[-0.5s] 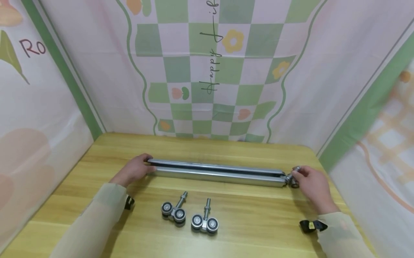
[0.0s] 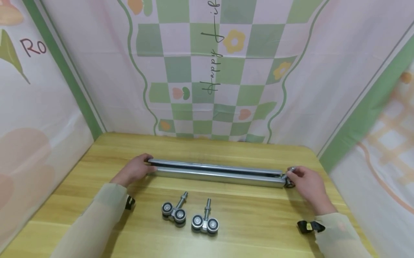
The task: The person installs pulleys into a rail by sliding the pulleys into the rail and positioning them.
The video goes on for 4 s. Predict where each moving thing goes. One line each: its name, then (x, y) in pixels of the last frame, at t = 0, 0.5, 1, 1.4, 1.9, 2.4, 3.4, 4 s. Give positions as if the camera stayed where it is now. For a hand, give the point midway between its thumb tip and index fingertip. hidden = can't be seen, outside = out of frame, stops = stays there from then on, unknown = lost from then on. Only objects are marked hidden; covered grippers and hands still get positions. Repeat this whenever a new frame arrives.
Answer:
metal four-wheel pulley with bolt: (288, 178) (287, 177) (285, 177) (284, 176) (281, 175) (275, 174) (267, 173) (256, 172)
right hand: (296, 170) (299, 166) (297, 167) (295, 167) (292, 167) (286, 167) (278, 166) (267, 165)

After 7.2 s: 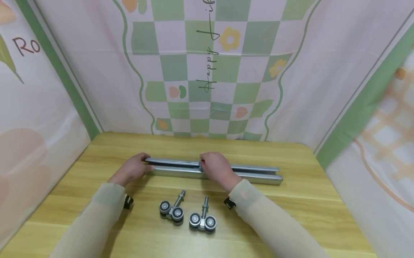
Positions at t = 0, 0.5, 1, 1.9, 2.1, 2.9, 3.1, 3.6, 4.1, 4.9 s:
metal four-wheel pulley with bolt: (201, 166) (193, 164) (182, 164) (166, 162) (163, 162) hidden hidden hidden hidden (151, 160)
right hand: (210, 164) (201, 161) (190, 161) (175, 161) (173, 161) (167, 164) (166, 164) (163, 164) (161, 163) (167, 158)

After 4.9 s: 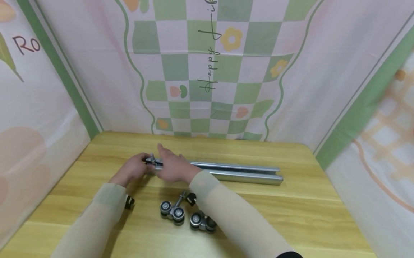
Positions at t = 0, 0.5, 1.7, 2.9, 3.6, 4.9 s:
right hand: (167, 158) (201, 154) (221, 188) (227, 199) (221, 201) (217, 201)

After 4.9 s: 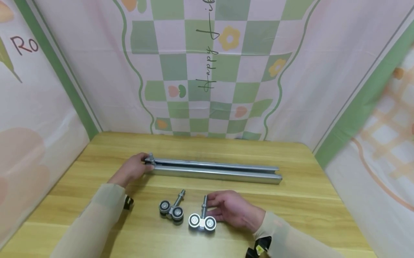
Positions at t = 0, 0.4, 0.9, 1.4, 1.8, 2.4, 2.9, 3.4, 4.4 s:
metal four-wheel pulley with bolt: (202, 219) (203, 219) (203, 221) (204, 222) (206, 219) (211, 214) (212, 211) (212, 212) (213, 208)
right hand: (216, 200) (213, 201) (213, 201) (213, 202) (216, 198) (221, 191) (221, 190) (220, 200) (220, 203)

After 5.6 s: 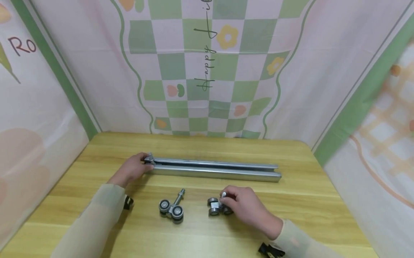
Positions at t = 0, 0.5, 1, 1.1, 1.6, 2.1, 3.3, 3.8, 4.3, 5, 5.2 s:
metal four-wheel pulley with bolt: (219, 205) (228, 205) (238, 203) (239, 203) (246, 202) (257, 201) (270, 199) (271, 200) (274, 199) (284, 197) (286, 196)
right hand: (229, 200) (238, 198) (248, 196) (249, 195) (257, 194) (268, 192) (282, 191) (283, 190) (285, 190) (297, 187) (301, 185)

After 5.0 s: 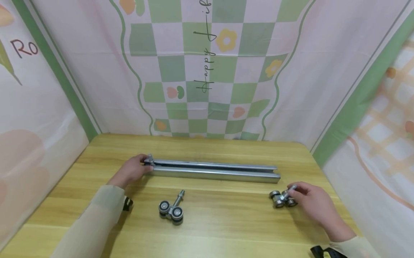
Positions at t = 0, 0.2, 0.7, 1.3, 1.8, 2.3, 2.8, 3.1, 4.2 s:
metal four-wheel pulley with bolt: (283, 198) (285, 196) (291, 194) (299, 191) (304, 187) (307, 183) (305, 179) (304, 177) (288, 175)
right hand: (296, 188) (300, 186) (308, 184) (315, 181) (321, 177) (320, 173) (318, 168) (317, 167) (300, 165)

